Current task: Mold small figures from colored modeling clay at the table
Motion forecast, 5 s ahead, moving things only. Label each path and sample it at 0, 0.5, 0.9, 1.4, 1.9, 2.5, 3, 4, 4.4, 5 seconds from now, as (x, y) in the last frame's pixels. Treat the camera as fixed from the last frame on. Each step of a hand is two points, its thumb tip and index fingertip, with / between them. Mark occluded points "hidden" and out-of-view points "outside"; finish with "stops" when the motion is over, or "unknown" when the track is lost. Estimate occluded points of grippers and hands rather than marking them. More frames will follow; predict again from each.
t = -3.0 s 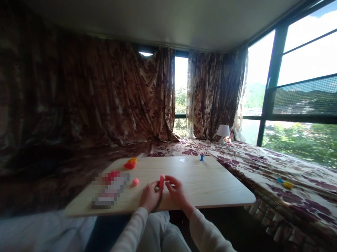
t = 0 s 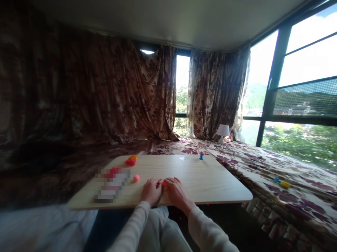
orange-pink clay roll: (165, 185) (162, 185) (162, 187) (162, 187) (162, 184) (163, 183) (163, 182) (162, 186) (162, 188) (175, 189)
right hand: (170, 187)/(161, 182) (165, 187)/(162, 184) (165, 198)/(162, 186) (164, 196)/(161, 185) (164, 189)/(161, 182) (163, 187)/(162, 181) (162, 184)/(162, 178) (163, 193)/(161, 184) (166, 197)/(161, 187) (175, 190)/(170, 187)

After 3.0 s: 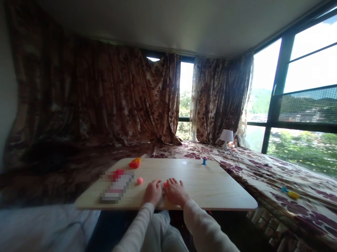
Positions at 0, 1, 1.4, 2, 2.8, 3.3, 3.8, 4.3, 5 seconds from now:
orange-pink clay roll: (166, 185) (165, 189) (165, 191) (177, 192) hidden hidden hidden (175, 191) (177, 196)
right hand: (165, 187)/(165, 181) (166, 196)/(164, 187) (169, 200)/(163, 189) (178, 194)/(173, 191) (175, 198)/(175, 188) (174, 207)/(175, 192) (171, 186)/(175, 180) (171, 193)/(174, 184) (172, 201)/(174, 189)

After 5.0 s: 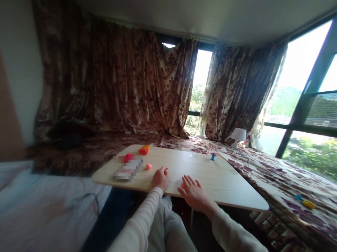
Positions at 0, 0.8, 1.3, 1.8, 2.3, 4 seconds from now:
orange-pink clay roll: (184, 185) (183, 185) (191, 192) (181, 180) (182, 181) (188, 180)
right hand: (179, 189)/(181, 179) (179, 187)/(181, 178) (182, 205)/(183, 188) (178, 181)/(181, 173) (178, 182)/(181, 174) (182, 168)/(178, 170)

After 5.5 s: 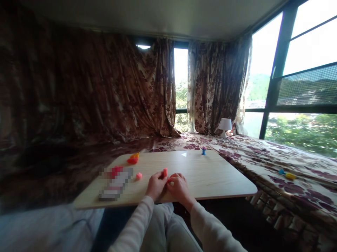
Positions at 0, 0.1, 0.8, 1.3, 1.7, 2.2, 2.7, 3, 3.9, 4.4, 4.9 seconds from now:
left hand: (168, 176)/(169, 174) (168, 177)/(168, 175) (167, 180)/(167, 181) (168, 182)/(168, 182) (168, 181)/(168, 181) (169, 181)/(170, 179) (168, 181)/(170, 179) (168, 180)/(169, 179) (168, 183)/(169, 182) (168, 183)/(168, 182) unknown
right hand: (168, 182)/(167, 185) (168, 182)/(167, 185) (170, 183)/(166, 181) (168, 175)/(166, 173) (167, 176)/(166, 174) (168, 174)/(166, 171) (169, 173)/(167, 170) (169, 173)/(167, 169) (168, 173)/(167, 169) (167, 172)/(166, 169) (169, 171)/(167, 170)

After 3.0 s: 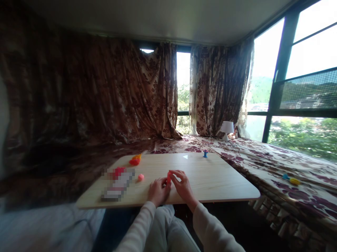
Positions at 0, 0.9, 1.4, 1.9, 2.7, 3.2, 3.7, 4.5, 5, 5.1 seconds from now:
orange-pink clay roll: (169, 178) (169, 179) (170, 178) (171, 177) (172, 176) (172, 176) (170, 178) (159, 175) (163, 178) (164, 180)
right hand: (171, 175)/(169, 171) (170, 175)/(169, 171) (169, 174)/(168, 171) (170, 173)/(169, 172) (172, 172)/(171, 172) (169, 175)/(170, 171) (170, 174)/(172, 181) (167, 175)/(166, 176) (170, 174)/(168, 173) (169, 175)/(167, 173)

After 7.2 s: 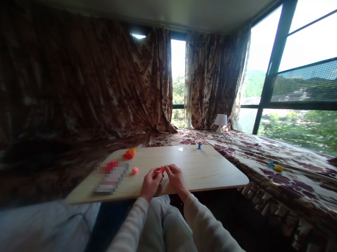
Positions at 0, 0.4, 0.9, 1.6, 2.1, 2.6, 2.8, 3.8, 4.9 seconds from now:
right hand: (165, 167)/(163, 170) (165, 166)/(163, 169) (163, 168)/(162, 169) (164, 167)/(162, 166) (167, 164)/(164, 166) (166, 165)/(163, 165) (165, 167)/(164, 168) (165, 167)/(164, 167) (168, 165)/(165, 162)

